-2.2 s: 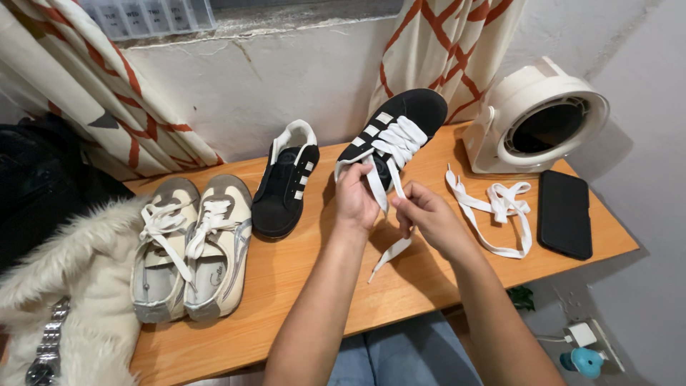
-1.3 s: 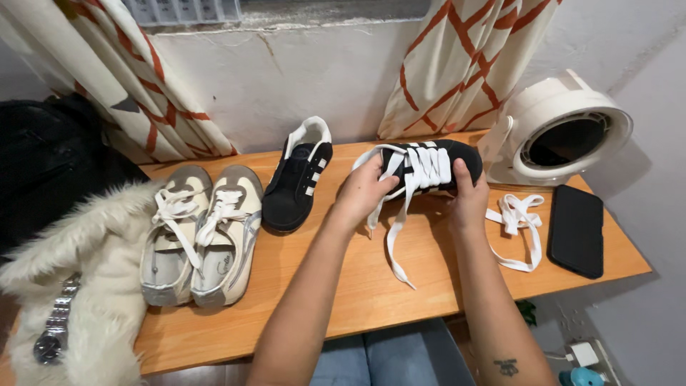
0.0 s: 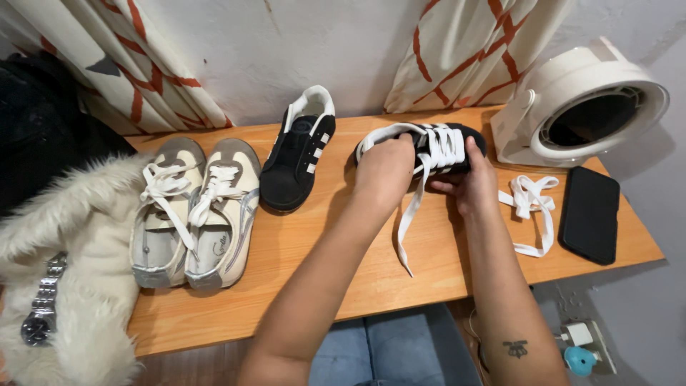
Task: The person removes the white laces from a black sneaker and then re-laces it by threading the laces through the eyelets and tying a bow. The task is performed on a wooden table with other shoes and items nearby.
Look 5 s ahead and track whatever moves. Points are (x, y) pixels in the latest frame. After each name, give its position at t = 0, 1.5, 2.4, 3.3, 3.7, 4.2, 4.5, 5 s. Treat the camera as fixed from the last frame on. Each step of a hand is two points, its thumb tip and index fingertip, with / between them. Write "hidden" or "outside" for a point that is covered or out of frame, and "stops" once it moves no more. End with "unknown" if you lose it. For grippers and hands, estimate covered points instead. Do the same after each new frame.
white flat shoelace: (441, 149) (445, 148) (457, 156) (438, 147) (433, 148) (438, 149) stops
left hand: (400, 153)/(401, 148) (424, 156)/(419, 147) (430, 174)/(429, 166) (414, 138)/(408, 142) (401, 138)/(399, 146) (404, 150)/(399, 144) (399, 146)/(404, 147) (401, 149)/(399, 141)
right hand: (472, 138)/(452, 143) (477, 137)/(447, 134) (479, 137)/(446, 137) (479, 136)/(463, 132) (479, 138)/(469, 127) (479, 136)/(462, 130) (480, 135)/(461, 131) (479, 137)/(460, 136)

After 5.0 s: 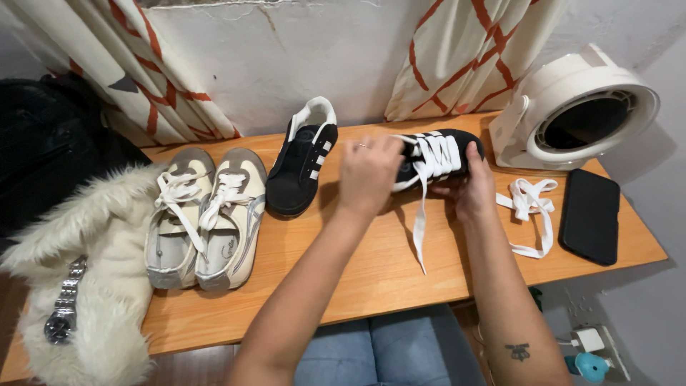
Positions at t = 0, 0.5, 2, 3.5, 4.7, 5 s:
black sneaker with white stripes: (426, 158) (427, 157) (438, 157) (435, 168) (430, 161) (435, 153)
white flat shoelace: (437, 157) (439, 155) (446, 162) (459, 167) (448, 162) (447, 156)
left hand: (399, 156)/(397, 148) (393, 161)/(383, 155) (419, 186)/(422, 181) (427, 205)/(429, 206) (392, 180)/(396, 177) (411, 170)/(396, 166)
right hand: (475, 143)/(458, 143) (476, 144)/(460, 142) (493, 143)/(483, 132) (487, 142)/(455, 138) (493, 143)/(479, 132) (494, 144)/(488, 133)

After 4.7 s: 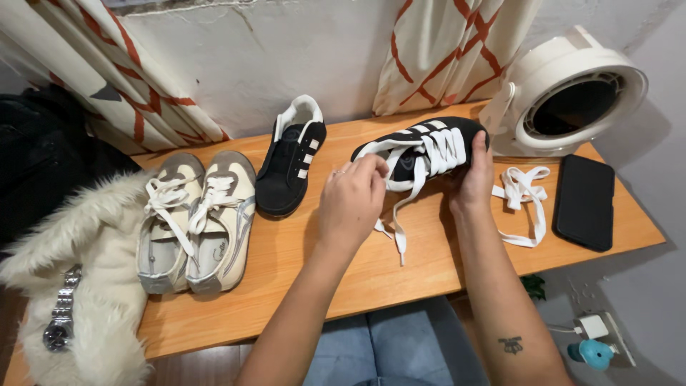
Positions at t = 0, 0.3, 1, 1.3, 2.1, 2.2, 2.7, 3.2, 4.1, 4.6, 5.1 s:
black sneaker with white stripes: (420, 152) (425, 144) (374, 182) (375, 192) (388, 197) (387, 196) (381, 198) (381, 198) (381, 198) (373, 198) (372, 199)
white flat shoelace: (439, 152) (438, 146) (381, 183) (379, 187) (395, 196) (394, 197) (394, 197) (389, 194) (379, 198) stops
left hand: (381, 173)/(385, 170) (401, 162)/(387, 159) (371, 141)/(370, 136) (377, 146)/(376, 136) (377, 177)/(359, 161) (380, 188)/(363, 170) (384, 179)/(371, 174) (383, 156)/(377, 151) (357, 157)/(348, 166) (370, 176)/(366, 163) (372, 182)/(368, 170)
right hand: (485, 132)/(472, 121) (487, 133)/(481, 121) (448, 130)/(443, 125) (393, 149)/(399, 148) (435, 129)/(433, 109) (412, 160)/(412, 131) (420, 179)/(433, 167) (416, 145)/(415, 151) (457, 123)/(442, 136) (422, 163)/(425, 144) (396, 176)/(399, 169)

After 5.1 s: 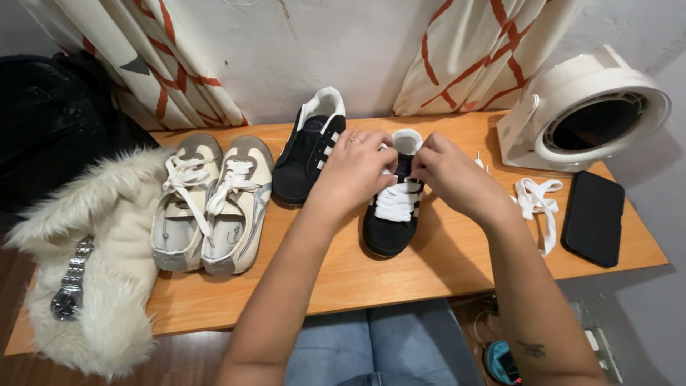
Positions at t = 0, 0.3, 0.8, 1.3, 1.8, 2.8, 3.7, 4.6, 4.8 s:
left hand: (393, 182)/(390, 169) (398, 201)/(386, 191) (397, 178)/(393, 173) (389, 180)/(387, 168) (388, 183)/(382, 178) (387, 178)/(379, 171) (403, 197)/(394, 180) (389, 169)/(377, 171) (367, 143)/(357, 152)
right hand: (417, 177)/(420, 171) (412, 172)/(422, 173) (421, 179)/(422, 172) (415, 176)/(417, 171) (415, 173)/(417, 171) (407, 179)/(414, 170) (425, 173)/(433, 175) (441, 176)/(447, 182) (458, 169)/(460, 176)

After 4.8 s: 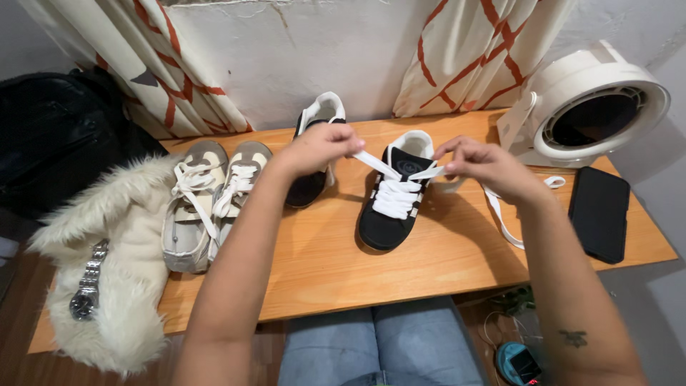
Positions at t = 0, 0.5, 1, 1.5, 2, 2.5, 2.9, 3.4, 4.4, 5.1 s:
black sneaker with white stripes: (396, 193) (396, 193) (392, 185) (386, 211) (416, 199) (415, 196) (414, 202) (411, 201) (412, 198) (414, 196)
white flat shoelace: (397, 193) (395, 191) (388, 187) (384, 210) (422, 202) (419, 199) (417, 202) (415, 203) (415, 200) (417, 198)
left hand: (362, 144)/(353, 154) (336, 135)/(326, 128) (392, 227)/(365, 174) (371, 180)/(359, 178) (386, 198)/(379, 202) (300, 167)/(300, 162) (284, 148)/(294, 145) (344, 164)/(351, 160) (390, 182)/(378, 191) (394, 175)/(384, 184)
right hand: (451, 166)/(455, 173) (476, 184)/(481, 183) (392, 154)/(398, 155) (397, 181)/(400, 186) (409, 176)/(404, 169) (408, 170)/(405, 166) (402, 176)/(383, 159) (403, 182)/(387, 174) (408, 171)/(408, 174) (407, 175)/(404, 170)

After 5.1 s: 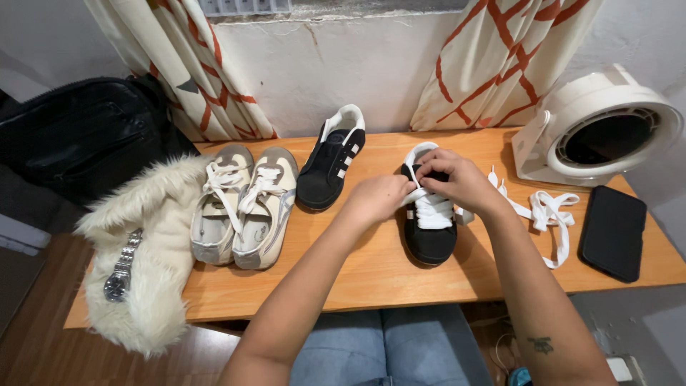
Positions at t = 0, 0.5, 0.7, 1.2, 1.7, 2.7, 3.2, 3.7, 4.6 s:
left hand: (410, 185)/(400, 193) (399, 189)/(396, 195) (399, 188)/(397, 192) (402, 192)/(398, 197) (406, 186)/(401, 197) (405, 175)/(398, 176) (407, 177)/(402, 177) (408, 180)/(412, 168) (406, 178)/(399, 185)

